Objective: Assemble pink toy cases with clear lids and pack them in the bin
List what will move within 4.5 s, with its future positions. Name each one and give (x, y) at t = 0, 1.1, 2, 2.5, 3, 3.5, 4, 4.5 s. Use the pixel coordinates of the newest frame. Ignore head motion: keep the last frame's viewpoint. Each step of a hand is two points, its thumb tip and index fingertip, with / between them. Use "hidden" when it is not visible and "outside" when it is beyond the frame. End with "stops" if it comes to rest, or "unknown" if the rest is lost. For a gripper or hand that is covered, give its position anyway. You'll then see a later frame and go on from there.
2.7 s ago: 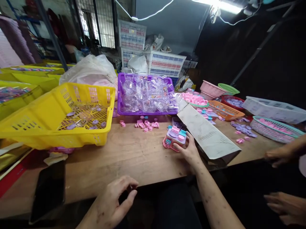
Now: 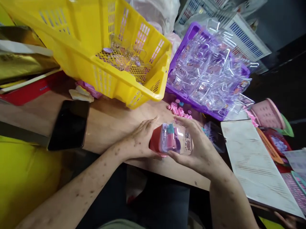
pink toy case with purple top: (164, 140) (168, 140) (170, 141) (171, 141) (171, 141) (171, 140) (172, 141) (174, 145)
left hand: (165, 160)/(162, 117) (167, 158)/(168, 123) (166, 155)/(166, 126) stops
right hand: (167, 149)/(175, 119) (166, 138)/(164, 115) (165, 139)/(162, 120) (171, 124)/(166, 115) (164, 122)/(161, 112) (166, 138)/(162, 124) (165, 139)/(163, 125) (165, 118)/(163, 118)

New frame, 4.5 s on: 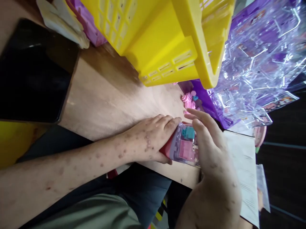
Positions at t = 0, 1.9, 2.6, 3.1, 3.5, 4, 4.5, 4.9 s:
pink toy case with purple top: (178, 144) (174, 171) (202, 145) stops
clear plastic lid: (188, 144) (130, 104) (135, 95) stops
right hand: (193, 116)/(184, 112) (228, 148)/(223, 141) unknown

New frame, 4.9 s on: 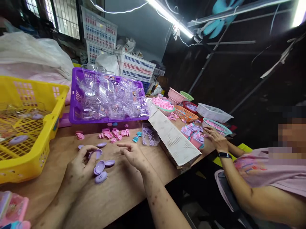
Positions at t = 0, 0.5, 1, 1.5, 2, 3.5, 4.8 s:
small purple toy pan: (95, 155) (98, 154) (98, 155) (101, 153) (104, 156) (105, 156) (109, 161)
left hand: (97, 152)/(97, 149) (102, 154)/(102, 152) (106, 154)/(104, 153) (104, 156)/(104, 147) (106, 157)/(107, 151) (101, 157)/(105, 157) (105, 164)/(111, 159)
right hand: (119, 150)/(116, 144) (115, 148)/(111, 148) (113, 146)/(113, 145) (112, 148)/(112, 142) (106, 156)/(106, 153) (106, 156)/(110, 149) (104, 164)/(115, 156)

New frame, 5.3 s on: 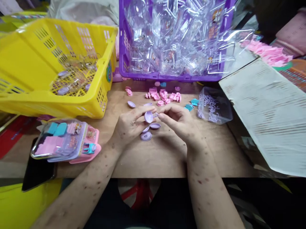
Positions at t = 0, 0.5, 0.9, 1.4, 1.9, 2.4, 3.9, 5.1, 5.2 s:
small purple toy pan: (149, 117) (159, 112) (160, 118) stops
small purple toy pan: hidden (144, 127) (147, 127) (142, 120) (144, 116) (150, 120) (148, 116) (167, 143) (167, 143)
left hand: (155, 120)/(156, 109) (148, 119)/(144, 112) (147, 123)/(149, 125) (145, 115)/(145, 116) (151, 119)/(153, 111) (151, 123)/(152, 121) (149, 121)/(151, 111) (146, 124)/(149, 114) (146, 124)/(150, 119)
right hand: (157, 115)/(158, 116) (165, 112)/(167, 116) (212, 105)/(210, 103) (196, 115)/(202, 116) (185, 105)/(185, 104) (153, 114)/(153, 111) (153, 114)/(155, 113) (203, 104)/(207, 106) (201, 100)/(203, 103)

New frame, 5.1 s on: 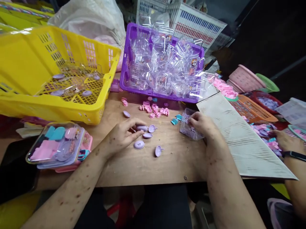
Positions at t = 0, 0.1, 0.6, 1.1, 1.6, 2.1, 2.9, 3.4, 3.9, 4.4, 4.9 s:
handful of purple toy pans: (142, 141) (142, 141) (142, 141) (142, 141) (142, 141) (142, 141) (140, 144) (134, 138) (134, 134) hidden hidden
left hand: (144, 132)/(146, 123) (144, 132)/(148, 128) (142, 129)/(144, 129) (143, 130)/(146, 130) (144, 132)/(145, 132) (143, 132)/(145, 133) (144, 143)/(143, 137) (136, 139)/(139, 137) (133, 135)/(141, 130) (134, 134)/(138, 131) (129, 127)/(131, 127)
right hand: (186, 119)/(189, 121) (185, 116)/(187, 118) (154, 120)/(153, 121) (154, 121)/(156, 127) (147, 126)/(150, 131) (143, 128)/(148, 134) (156, 144)/(156, 147) (155, 132)/(156, 134) (152, 136)/(154, 135) (142, 141)/(142, 142) (140, 122)/(138, 121)

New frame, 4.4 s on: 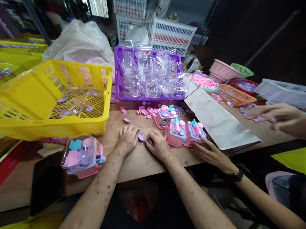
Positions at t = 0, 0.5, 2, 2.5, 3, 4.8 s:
pink toy case with purple top: (175, 132) (175, 132) (175, 132) (175, 132) (175, 132) (149, 144)
left hand: (137, 136)/(140, 133) (132, 131)/(133, 130) (134, 129)/(131, 130) (80, 72)/(66, 77) (91, 104)/(78, 107) (150, 163)/(137, 133)
right hand: (145, 140)/(145, 141) (140, 125)/(138, 124) (148, 142)/(145, 138) (147, 127)/(147, 122) (163, 132)/(160, 131) (144, 70)/(152, 28)

